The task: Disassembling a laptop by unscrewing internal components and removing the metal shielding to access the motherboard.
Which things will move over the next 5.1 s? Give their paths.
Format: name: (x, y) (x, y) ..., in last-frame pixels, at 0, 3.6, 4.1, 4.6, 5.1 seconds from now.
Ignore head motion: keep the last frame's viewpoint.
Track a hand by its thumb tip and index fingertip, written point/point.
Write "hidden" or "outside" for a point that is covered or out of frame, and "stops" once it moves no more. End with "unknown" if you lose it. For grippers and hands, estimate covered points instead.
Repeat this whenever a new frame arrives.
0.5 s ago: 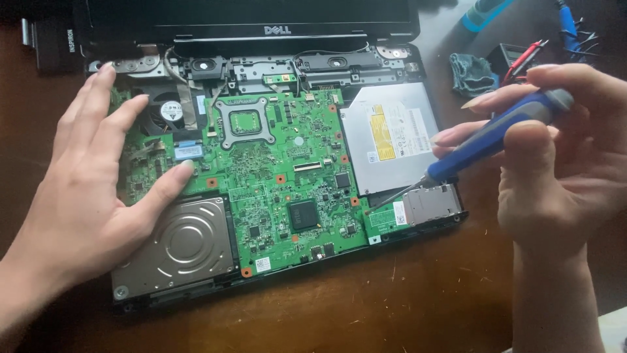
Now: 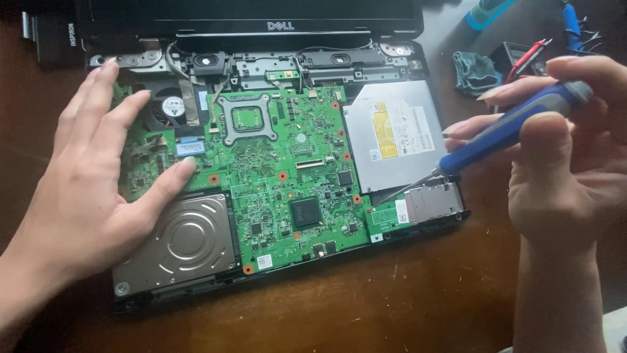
blue and gray screwdriver: (490, 141) hidden hidden (449, 186) (448, 177)
left hand: (185, 173)/(146, 95) (188, 170)/(159, 97) (190, 172)/(159, 97) (191, 177)/(141, 90) (300, 280)/(263, 267)

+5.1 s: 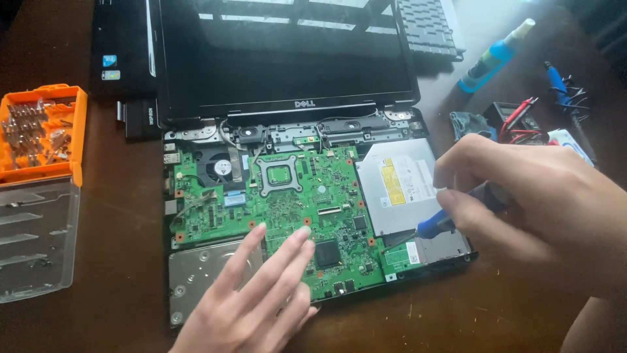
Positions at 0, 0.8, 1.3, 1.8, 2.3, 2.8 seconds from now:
blue and gray screwdriver: (441, 222) (436, 226) (441, 225) (444, 229) (448, 235) (441, 235)
left hand: (324, 309)/(293, 298) (275, 293)/(333, 294) (283, 306)/(333, 296) (334, 333)/(326, 272) (382, 210)/(384, 185) (372, 218)/(373, 167)
right hand: (446, 201)/(448, 193) (427, 214)/(455, 204) (436, 214)/(461, 202) (431, 231)/(457, 207) (438, 227)/(453, 218) (443, 218)/(453, 201)

